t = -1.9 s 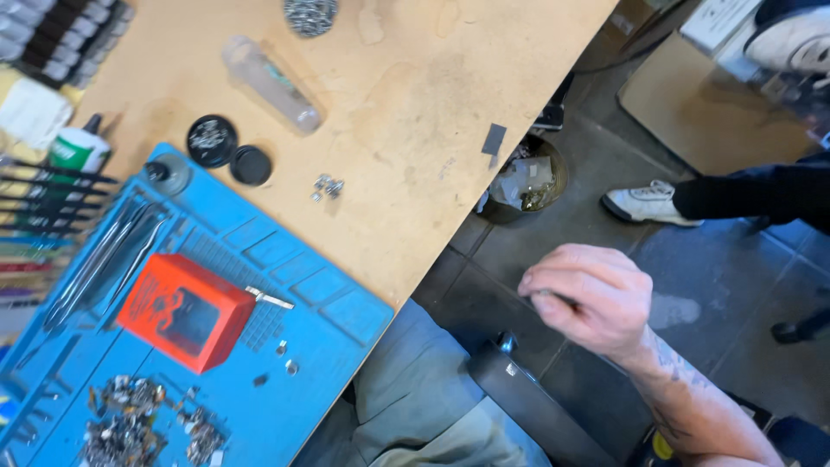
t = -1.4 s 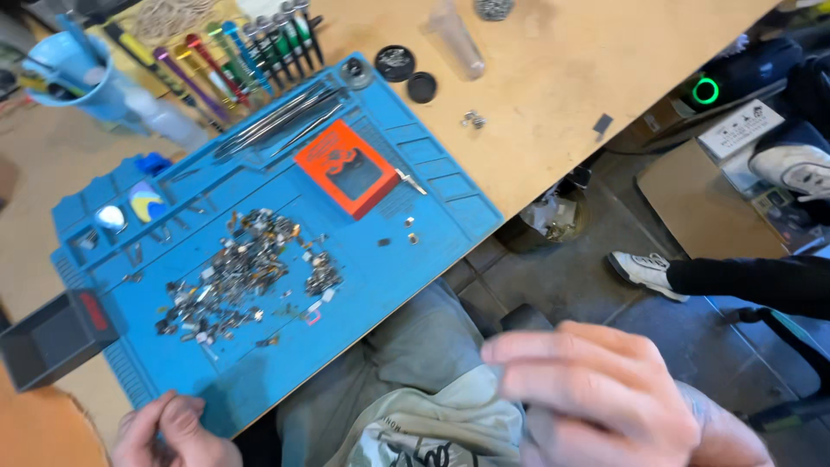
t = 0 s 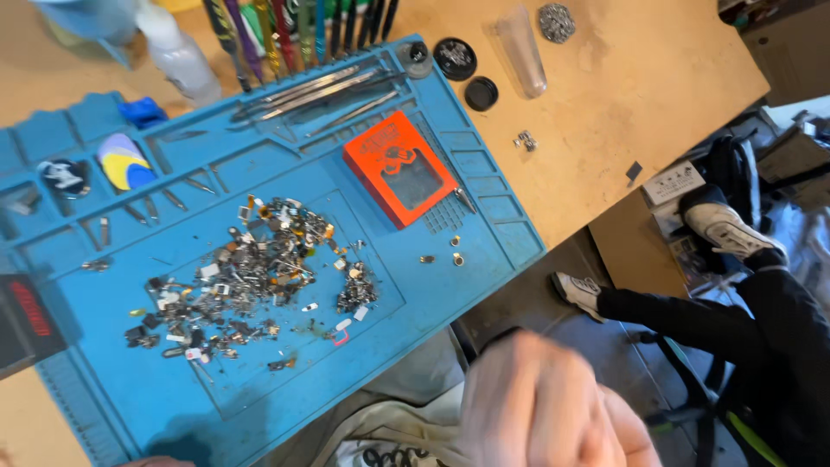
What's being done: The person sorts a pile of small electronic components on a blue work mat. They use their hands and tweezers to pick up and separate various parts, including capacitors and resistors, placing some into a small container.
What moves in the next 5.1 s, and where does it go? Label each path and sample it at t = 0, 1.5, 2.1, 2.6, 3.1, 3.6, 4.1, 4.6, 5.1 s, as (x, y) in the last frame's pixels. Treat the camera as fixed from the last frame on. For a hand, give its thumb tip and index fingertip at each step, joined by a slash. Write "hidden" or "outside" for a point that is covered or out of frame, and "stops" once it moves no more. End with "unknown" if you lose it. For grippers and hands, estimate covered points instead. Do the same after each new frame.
small round coin vibration motor: hidden hidden hidden hidden (310, 292) (365, 276) (422, 259) (481, 241) (481, 241)
left hand: (198, 454)/(211, 457) (188, 441)/(212, 454) (170, 443)/(184, 433) (223, 325)/(224, 324) (290, 316)/(300, 289) (326, 355)/(308, 342) (274, 349)/(245, 338) (213, 293)/(185, 294) (207, 255)/(245, 248)
right hand: outside/(576, 429) (531, 169)/(537, 168) (593, 135)/(581, 122) (348, 312)/(340, 306) (313, 318)/(319, 303) (311, 346)/(321, 325) (447, 255)/(455, 256) (494, 260)/(498, 242) (345, 308)/(343, 264)

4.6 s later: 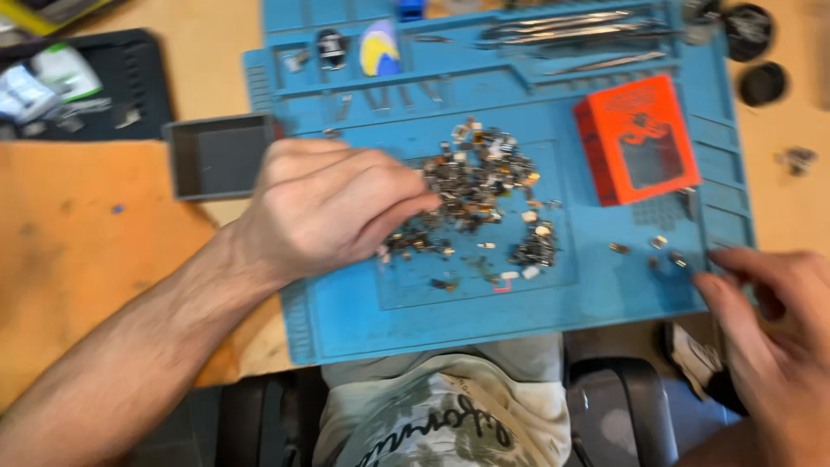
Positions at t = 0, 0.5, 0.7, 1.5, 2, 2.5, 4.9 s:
left hand: (442, 206)/(417, 198) (420, 170)/(457, 175) (428, 164)/(436, 177) (452, 186)/(448, 206) (464, 279)/(466, 273) (480, 256)/(473, 262) unknown
right hand: (693, 281)/(708, 262) (512, 267)/(528, 224) (487, 283)/(487, 223) (490, 266)/(494, 238) (531, 262)/(521, 259) (509, 275)/(508, 274) unknown

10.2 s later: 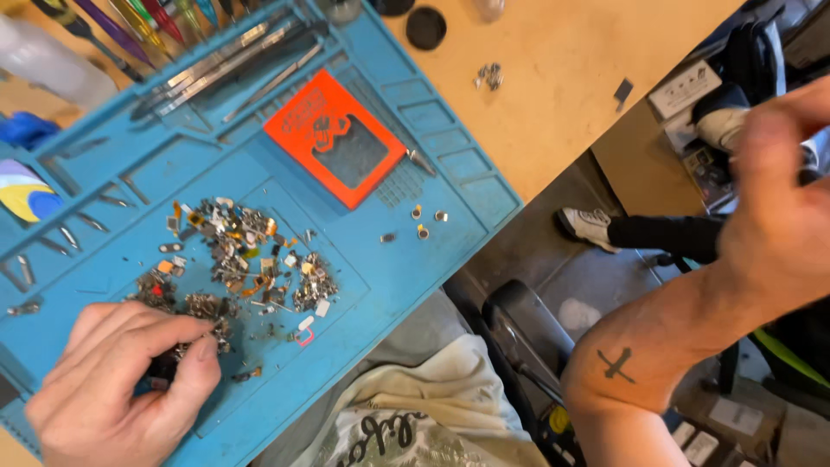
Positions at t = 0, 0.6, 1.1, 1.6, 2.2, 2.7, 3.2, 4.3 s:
clump of tiny screws and metal parts: (197, 327) (186, 344) (187, 347) (203, 319) (234, 320) (261, 322) (257, 295) (263, 312)
left hand: (216, 332)/(202, 338) (213, 313)/(211, 327) (219, 316)/(219, 331) (219, 309)/(212, 323) (208, 333)/(208, 334) (242, 317)/(272, 313) (239, 322)/(258, 288) (237, 309)/(254, 335)
right hand: (717, 117)/(732, 139) (366, 234)/(382, 268) (387, 238)/(405, 269) (729, 129)/(738, 119) (463, 165)/(474, 170) (275, 344)/(273, 302) (292, 287)/(282, 275) (274, 325)/(296, 301)

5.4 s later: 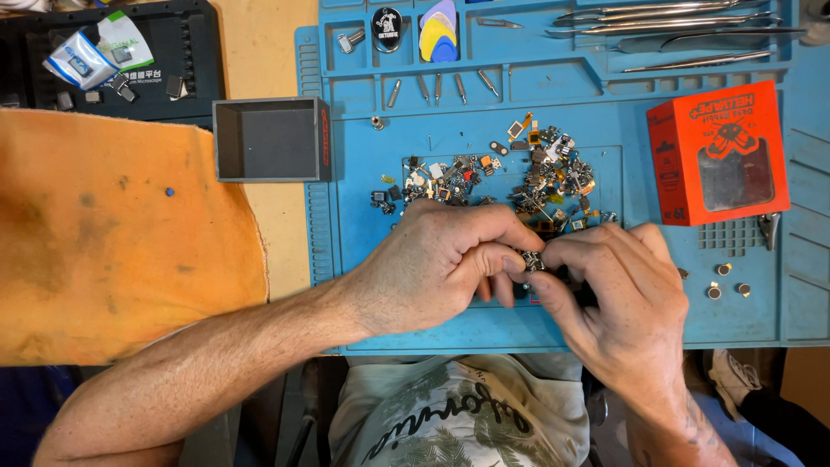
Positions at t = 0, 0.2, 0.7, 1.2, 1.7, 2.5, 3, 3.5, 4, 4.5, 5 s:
clump of tiny screws and metal parts: (532, 261) (531, 257) (543, 264) (552, 259) (541, 250) (555, 260) (545, 256) (527, 285) (531, 270) (535, 276) (540, 265)
left hand: (519, 259)/(541, 259) (524, 259)/(548, 260) (524, 270)/(534, 264) (531, 263)/(531, 265) (543, 282)/(549, 247) (520, 245)/(539, 254) (525, 246)/(516, 261) (509, 239)/(501, 262) (494, 234)/(486, 248) (531, 256)/(548, 224) (548, 285)/(560, 259)
right hand: (530, 277)/(553, 279) (550, 268)/(555, 276) (532, 292)/(550, 266) (564, 278)/(559, 262) (556, 268)/(554, 268) (572, 268)/(557, 295) (544, 268)/(553, 267) (522, 296)/(534, 274) (526, 277)/(541, 271) (590, 258)/(562, 255) (560, 274)/(553, 281)

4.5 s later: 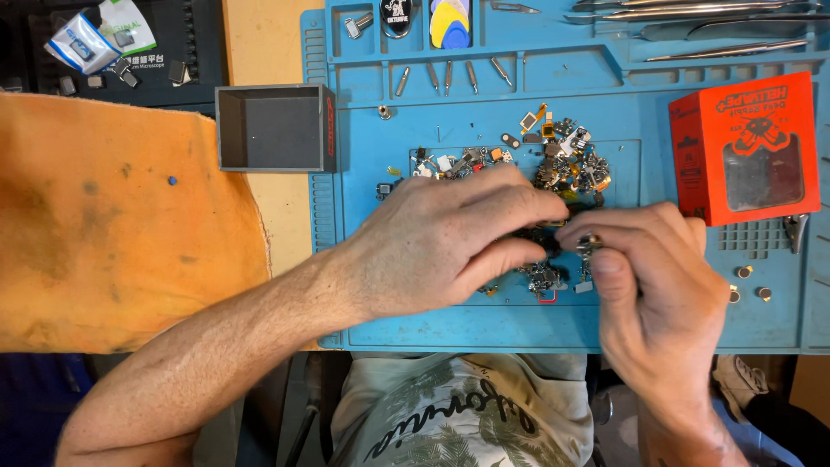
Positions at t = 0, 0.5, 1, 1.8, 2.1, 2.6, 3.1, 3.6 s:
clump of tiny screws and metal parts: (545, 276) (550, 264) (548, 262) (550, 256) (546, 239) (557, 267) (551, 253) (549, 264)
left hand: (541, 255)/(560, 222) (558, 286)/(571, 259) (543, 272)/(558, 250) (541, 254)/(548, 250) (537, 251)/(542, 238) (552, 280)/(552, 270) (543, 267)/(542, 260) (542, 270)/(559, 270)
right hand: (604, 259)/(573, 254) (571, 275)/(563, 281) (550, 295)/(564, 261) (560, 263)/(562, 275) (546, 271)/(561, 236) (567, 273)/(569, 269) (566, 253)/(564, 266) (551, 266)/(565, 272)

